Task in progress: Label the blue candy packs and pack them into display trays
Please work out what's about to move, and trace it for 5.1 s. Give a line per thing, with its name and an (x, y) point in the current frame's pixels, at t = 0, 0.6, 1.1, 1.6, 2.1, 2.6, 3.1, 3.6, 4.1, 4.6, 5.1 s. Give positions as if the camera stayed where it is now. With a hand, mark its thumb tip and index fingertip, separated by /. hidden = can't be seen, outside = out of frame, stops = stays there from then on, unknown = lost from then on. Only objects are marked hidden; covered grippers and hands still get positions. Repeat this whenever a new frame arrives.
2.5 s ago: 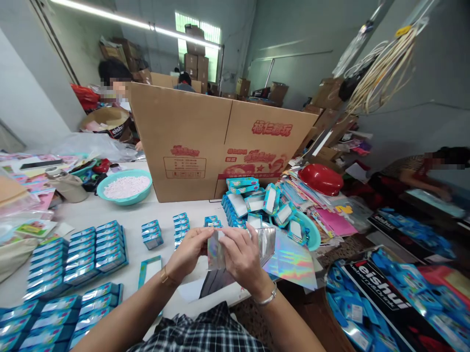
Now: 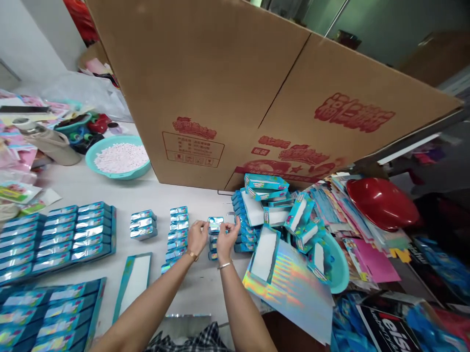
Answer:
short row of blue candy packs: (215, 238) (215, 238) (215, 238) (215, 238) (220, 239) (197, 220) stops
holographic label strip: (233, 214) (226, 207) (227, 207) (231, 207) (245, 238) (220, 217) (221, 216) (243, 266) (250, 267) (245, 248) (245, 245)
left hand: (208, 222)/(209, 228) (205, 217)/(206, 222) (206, 218)/(206, 223) (202, 219)/(201, 217) (222, 231)/(222, 219) (203, 208)/(202, 203) (209, 201)/(204, 195) (232, 253)/(235, 258) (245, 265)/(244, 266) (238, 247)/(238, 248) (239, 244)/(238, 246)
right hand: (225, 223)/(238, 217) (220, 217)/(229, 211) (219, 218)/(228, 210) (223, 218)/(234, 210) (224, 245)/(241, 242) (200, 225)/(215, 219) (219, 226)/(222, 220) (262, 270)/(248, 268) (262, 265)/(259, 269) (254, 245)/(252, 247) (254, 243)/(253, 245)

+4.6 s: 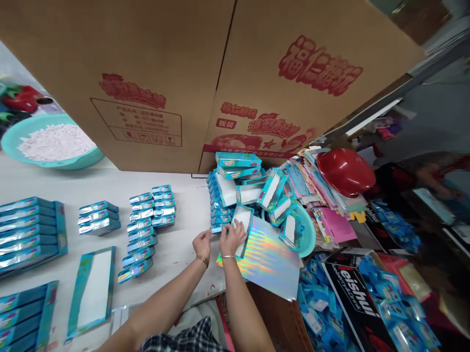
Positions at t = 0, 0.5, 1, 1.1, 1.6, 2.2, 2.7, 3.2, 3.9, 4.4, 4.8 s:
holographic label sheet: (128, 318) (128, 318) (128, 318) (128, 318) (128, 318) (166, 332) outside outside outside outside outside
left hand: (210, 230)/(211, 231) (211, 227)/(212, 229) (212, 227)/(213, 228) (212, 228)/(211, 229) (202, 249)/(196, 243) (150, 325)/(150, 331) outside/(124, 283) outside outside/(184, 318) (165, 307)/(181, 281) unknown
right hand: (225, 226)/(225, 228) (226, 223)/(225, 226) (225, 225)/(226, 224) (226, 226)/(228, 221) (230, 227)/(231, 219) (181, 325)/(185, 290) outside outside/(284, 317) outside/(173, 328) (191, 308)/(175, 286) (203, 322)/(181, 302)

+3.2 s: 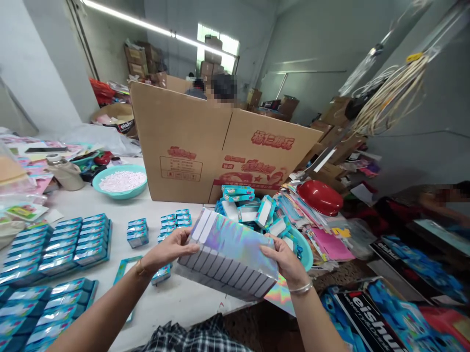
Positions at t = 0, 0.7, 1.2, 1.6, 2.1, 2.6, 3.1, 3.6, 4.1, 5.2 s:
holographic label sheet: (229, 254) (210, 257) (208, 250) (209, 245) (210, 249) (211, 255) (218, 241) (213, 243) (213, 247) (207, 239)
left hand: (200, 248)/(206, 243) (208, 230)/(214, 233) (210, 215)/(212, 222) unknown
right hand: (261, 248)/(261, 245) (217, 235)/(212, 225) (216, 233)/(211, 217) (222, 235)/(214, 217) (221, 232)/(216, 219) (222, 233)/(215, 224) (236, 253)/(235, 242) (222, 226)/(223, 208) (224, 224)/(227, 208) (231, 220)/(233, 199)

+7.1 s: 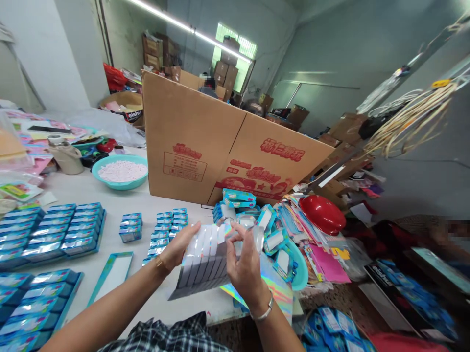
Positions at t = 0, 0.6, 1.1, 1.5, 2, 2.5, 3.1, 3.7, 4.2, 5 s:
holographic label sheet: (209, 258) (187, 291) (188, 284) stops
blue display tray: (229, 215) (229, 215) (229, 215) (232, 214) (228, 219) (159, 232) (172, 223) stops
blue display tray: hidden (241, 204) (241, 204) (241, 204) (241, 204) (241, 204) (200, 209) (217, 194) (234, 205) (121, 239)
blue display tray: hidden (240, 193) (240, 193) (240, 193) (240, 193) (240, 193) (240, 193) (240, 193) (245, 196) (131, 223)
holographic label strip: (232, 238) (219, 256) (235, 240) (246, 235) (245, 232) (238, 228) (257, 230) (270, 233) (278, 237) (259, 236)
right hand: (232, 244)/(243, 226) (233, 251)/(260, 234) (247, 239)/(268, 226) (260, 235)/(279, 226) (258, 233)/(277, 225) (248, 228)/(270, 218) (266, 232)/(292, 227) (282, 235)/(308, 232) (289, 239)/(315, 240) (267, 235)/(295, 229)

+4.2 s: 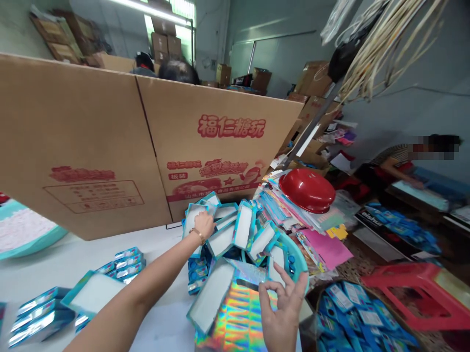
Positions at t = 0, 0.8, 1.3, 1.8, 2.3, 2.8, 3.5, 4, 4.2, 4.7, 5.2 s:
blue display tray: (194, 227) outside outside outside hidden hidden hidden hidden hidden hidden hidden
blue display tray: (206, 208) (28, 325) outside stops
holographic label strip: (248, 285) (215, 300) (180, 297) (172, 271) (186, 258) (189, 256) (189, 258) hidden hidden hidden hidden
holographic label strip: hidden hidden hidden hidden hidden hidden hidden (173, 238) (175, 241) (183, 247) (187, 247)
left hand: (215, 223)/(210, 223) (40, 319)/(29, 319) (165, 289)/(187, 289) (169, 272)/(175, 279) (182, 257)/(183, 261) (185, 256)/(186, 260) (186, 259)/(187, 260) (164, 244)/(180, 242) (171, 243)/(179, 244) (182, 244)/(183, 248) (185, 249)/(188, 252)
right hand: (266, 284)/(305, 272) (227, 296)/(269, 268) (189, 287)/(214, 255) (182, 262)/(188, 240) (193, 255)/(192, 242) (197, 252)/(192, 238) (197, 253)/(189, 238) (181, 241)/(197, 223) (179, 242)/(195, 225) (190, 240)/(198, 227) (194, 243)/(199, 230)

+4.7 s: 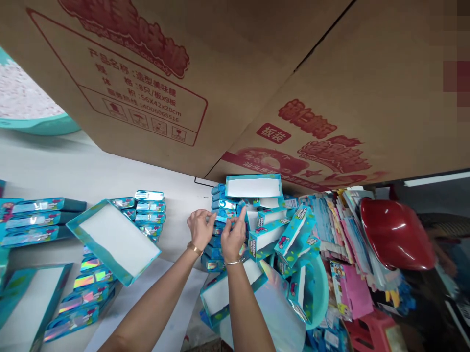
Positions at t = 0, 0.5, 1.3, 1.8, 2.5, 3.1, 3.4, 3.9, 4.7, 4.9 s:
left hand: (215, 214)/(213, 218) (215, 219)/(215, 222) (204, 213)/(205, 210) (217, 209)/(217, 208) (211, 208)/(211, 211) (220, 213)/(220, 217) (218, 214)/(218, 217) (218, 210)/(218, 212) stops
right hand: (231, 219)/(245, 208) (231, 223)/(243, 210) (237, 224)/(243, 211) (234, 221)/(229, 216) (236, 213)/(233, 214) (241, 214)/(222, 216) (233, 215)/(227, 219) (232, 213)/(230, 214) stops

